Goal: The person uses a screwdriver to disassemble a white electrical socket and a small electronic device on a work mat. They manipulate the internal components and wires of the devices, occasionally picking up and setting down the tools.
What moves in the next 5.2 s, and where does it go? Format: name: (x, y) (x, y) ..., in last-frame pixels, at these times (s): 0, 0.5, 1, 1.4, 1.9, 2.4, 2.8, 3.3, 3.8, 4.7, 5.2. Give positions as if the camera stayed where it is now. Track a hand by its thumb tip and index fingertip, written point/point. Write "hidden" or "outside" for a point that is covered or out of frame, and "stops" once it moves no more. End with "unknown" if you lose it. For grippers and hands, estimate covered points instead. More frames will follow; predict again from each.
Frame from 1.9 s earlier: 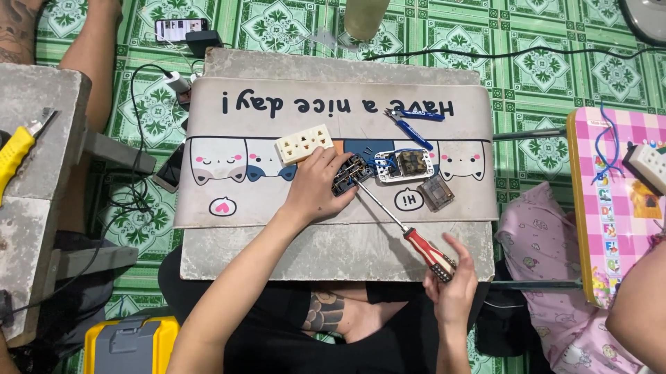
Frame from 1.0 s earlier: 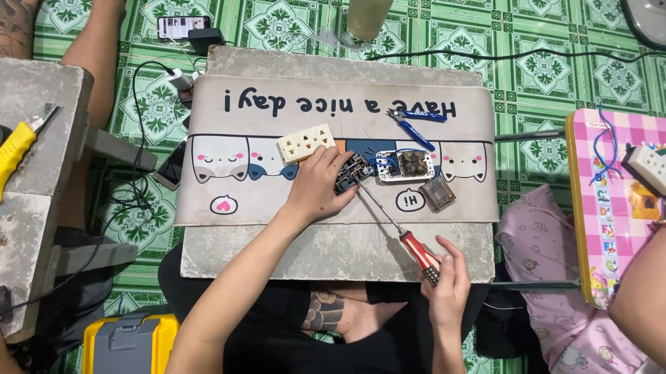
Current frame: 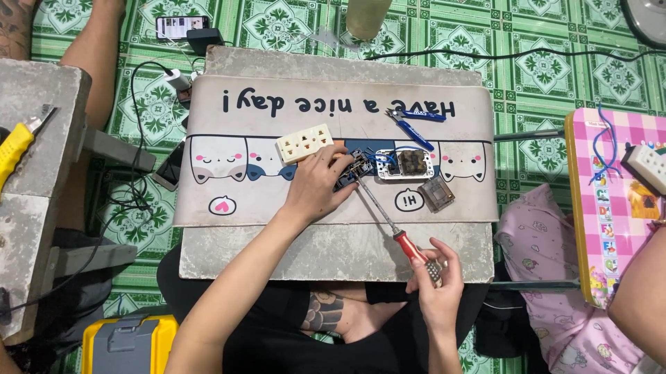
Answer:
red striped-handle screwdriver: (402, 238) (386, 237) (386, 237) (382, 240) (396, 246) (388, 237) stops
right hand: (416, 260)/(430, 242) (403, 261)/(398, 238) (396, 261)/(401, 239) (389, 268)/(396, 247) (405, 272)/(410, 255) (396, 262)/(403, 244) (392, 265)/(407, 244) (396, 263)/(416, 236) (394, 261)/(406, 236) (399, 260)/(395, 236) (405, 256)/(411, 236)

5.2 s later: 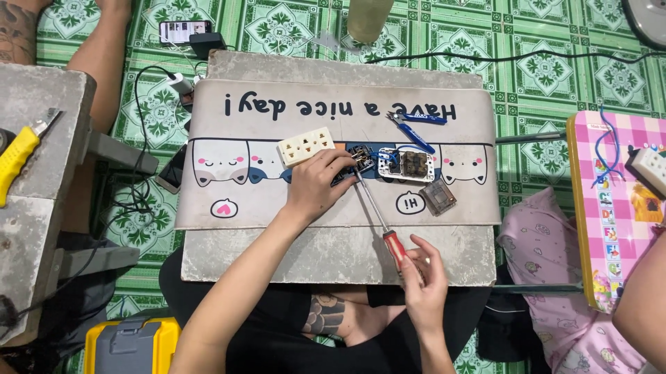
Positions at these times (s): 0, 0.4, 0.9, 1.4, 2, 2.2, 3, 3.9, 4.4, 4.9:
right hand: (406, 259)/(412, 239) (409, 258)/(409, 239) (394, 266)/(416, 243) (402, 263)/(420, 239) (393, 269)/(407, 250) (385, 270)/(402, 253) (398, 260)/(397, 240) (387, 269)/(405, 250) (394, 265)/(400, 251) (389, 268)/(395, 256)

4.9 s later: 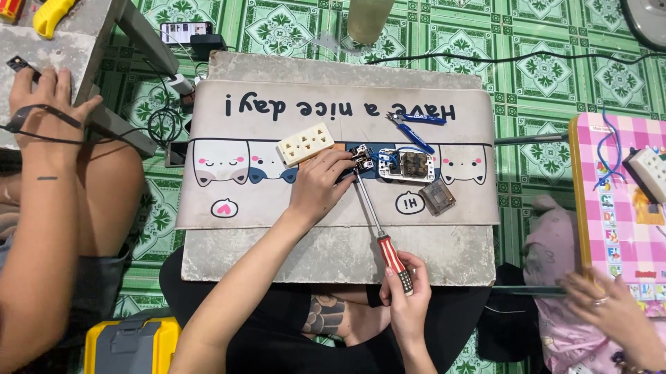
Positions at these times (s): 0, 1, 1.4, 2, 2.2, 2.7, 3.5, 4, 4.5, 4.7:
right hand: (389, 268)/(395, 256) (381, 270)/(392, 256) (383, 270)/(393, 256) (385, 270)/(394, 256) (385, 269)/(394, 256) (383, 267)/(394, 255) (407, 260)/(395, 235) (434, 255)/(402, 236) (420, 255)/(410, 234) (397, 264)/(418, 237)

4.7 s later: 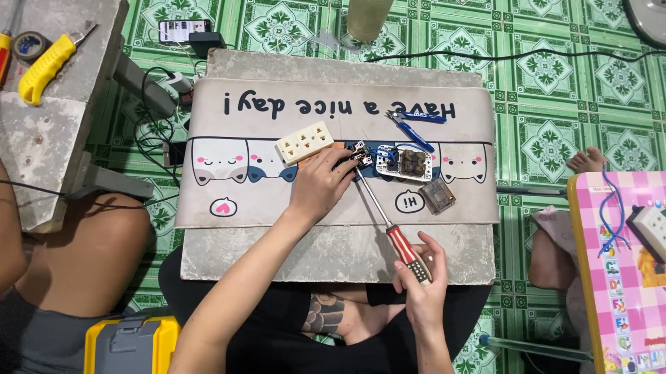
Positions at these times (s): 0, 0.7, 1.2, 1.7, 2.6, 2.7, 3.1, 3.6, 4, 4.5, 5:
red striped-handle screwdriver: (393, 231) (392, 230) (388, 233) (389, 233) (387, 240) (385, 241) (439, 232) (443, 227) (519, 244) (548, 241) (495, 187)
left hand: (353, 171)/(355, 162) (354, 170)/(355, 162) (352, 171)/(357, 160) (353, 171)/(355, 162) (354, 173)/(356, 163) (353, 173)/(356, 162) (349, 172)/(351, 174) (356, 169)/(354, 164) (346, 167)/(341, 159) (354, 164)/(356, 165) (356, 162)/(356, 160)
right hand: (397, 262)/(418, 236) (413, 255)/(413, 232) (403, 259)/(402, 243) (420, 251)/(391, 235) (383, 265)/(389, 242) (382, 266)/(387, 243) (430, 256)/(444, 237) (429, 252)/(440, 235) (428, 248)/(441, 232) (441, 246)/(459, 228) (415, 234)/(438, 213)

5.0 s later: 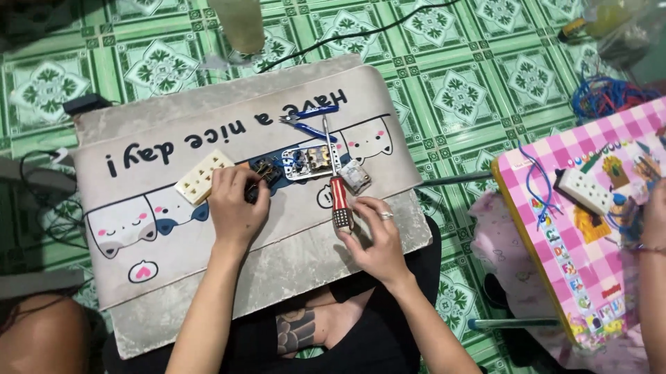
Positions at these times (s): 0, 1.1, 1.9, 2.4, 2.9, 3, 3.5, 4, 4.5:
red striped-handle screwdriver: (336, 182) (244, 210) stops
open white socket with blue wires: (310, 161) (310, 161) (299, 161) (295, 161) (292, 161) (293, 160) (299, 166) (304, 171) (305, 170)
left hand: (260, 182)/(257, 181) (253, 194)/(248, 175) (262, 187)/(254, 167) (260, 187)/(253, 167) (261, 187)/(254, 167) (260, 187)/(253, 167) (261, 189)/(256, 168) (265, 190)/(260, 168) (268, 193)/(261, 172)
right hand: (337, 231)/(349, 204) (437, 131)/(417, 127) (281, 164)/(273, 170) (277, 167)/(269, 173) (274, 171)/(265, 176) (276, 170)/(265, 175) (278, 168)/(269, 172) stops

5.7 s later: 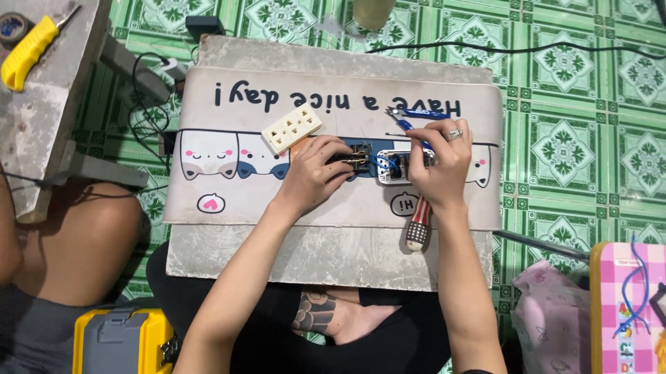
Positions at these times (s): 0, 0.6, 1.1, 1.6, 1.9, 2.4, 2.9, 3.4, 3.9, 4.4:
red striped-handle screwdriver: (424, 205) (424, 205) (424, 205) (424, 205) (424, 205) (424, 205) (418, 193) (466, 156) (447, 140) (445, 142)
black socket body with brass contacts: (350, 159) (340, 160) (351, 164) (345, 155) (342, 156) (338, 149) (323, 131) (335, 134) (337, 142) (337, 143)
open white socket with blue wires: (402, 166) (402, 166) (402, 166) (402, 166) (402, 166) (402, 166) (364, 186) (369, 196) (348, 211) (349, 212)
left hand: (354, 171)/(350, 170) (390, 206)/(381, 197) (342, 184)/(351, 147) (344, 170)/(345, 136) (342, 170)/(340, 142) (334, 160)/(321, 131) (313, 130)/(314, 119) (331, 137)/(317, 112) (336, 140)/(326, 102) (339, 144)/(326, 102)
right hand: (419, 137)/(409, 136) (425, 127)/(421, 124) (521, 198)/(530, 178) outside/(646, 370) outside/(651, 372) (557, 316)/(564, 306) (412, 230)/(399, 219) (533, 147)/(560, 128) (498, 139)/(510, 131) (496, 142)/(511, 133)

